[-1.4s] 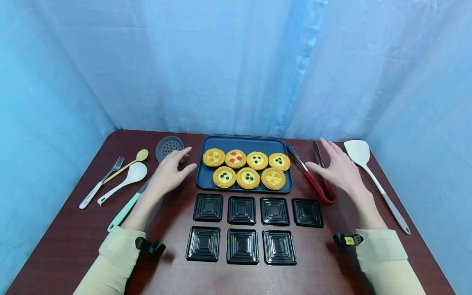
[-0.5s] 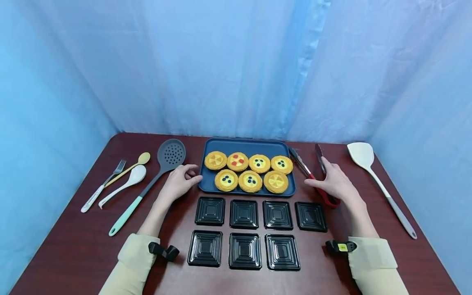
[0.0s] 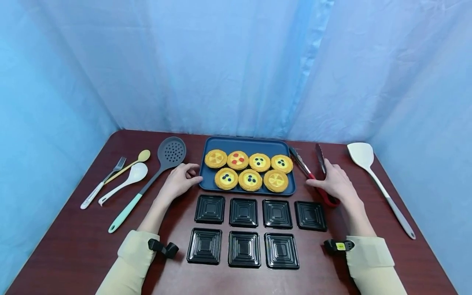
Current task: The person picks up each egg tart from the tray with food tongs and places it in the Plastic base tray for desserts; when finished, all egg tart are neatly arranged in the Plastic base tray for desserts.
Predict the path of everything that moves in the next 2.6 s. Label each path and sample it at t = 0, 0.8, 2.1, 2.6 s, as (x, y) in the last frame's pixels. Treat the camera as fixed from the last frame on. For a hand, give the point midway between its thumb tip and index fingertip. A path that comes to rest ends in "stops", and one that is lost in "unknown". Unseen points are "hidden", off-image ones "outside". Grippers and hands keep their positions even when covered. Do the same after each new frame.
red-handled metal tongs: (316, 174) (320, 172) (314, 134) (273, 137)
right hand: (319, 170) (324, 169) (322, 142) (280, 139)

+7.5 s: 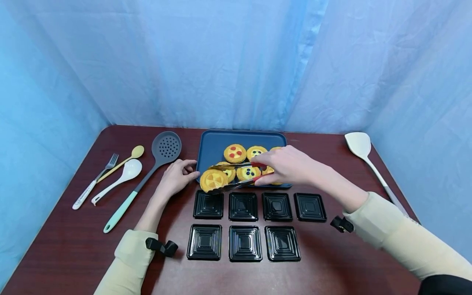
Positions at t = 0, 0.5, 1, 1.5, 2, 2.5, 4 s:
red-handled metal tongs: (249, 174) (246, 187) (244, 189) (243, 191) (243, 191) (243, 192) (267, 147)
egg tart with yellow fruit pieces: (214, 181) (211, 196) (210, 199) stops
right hand: (256, 174) (252, 187) (251, 190) (250, 191) (250, 191) (249, 191) (274, 149)

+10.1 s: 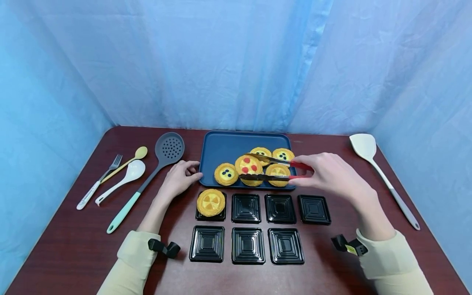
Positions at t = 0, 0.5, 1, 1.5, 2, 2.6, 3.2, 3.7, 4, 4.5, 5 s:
red-handled metal tongs: (282, 170) (287, 188) (285, 198) (283, 201) (283, 201) (282, 201) (282, 201) (282, 201) (282, 201) (284, 199) (276, 174)
egg tart with red berries: (249, 168) (251, 186) (250, 199) (248, 202) stops
right hand: (294, 175) (298, 194) (294, 201) (292, 204) (292, 204) (292, 204) (292, 205) (292, 205) (292, 205) (293, 201) (286, 177)

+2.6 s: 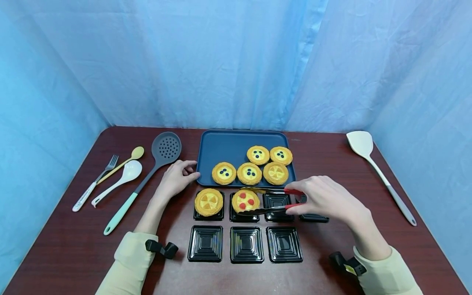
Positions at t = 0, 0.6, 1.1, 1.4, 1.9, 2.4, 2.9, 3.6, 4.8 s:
red-handled metal tongs: (280, 200) (280, 200) (280, 200) (280, 200) (282, 198) (274, 172) (257, 168) (256, 171) (255, 173)
right hand: (290, 203) (290, 203) (290, 203) (290, 203) (291, 200) (284, 175) (265, 170) (262, 173) (261, 173)

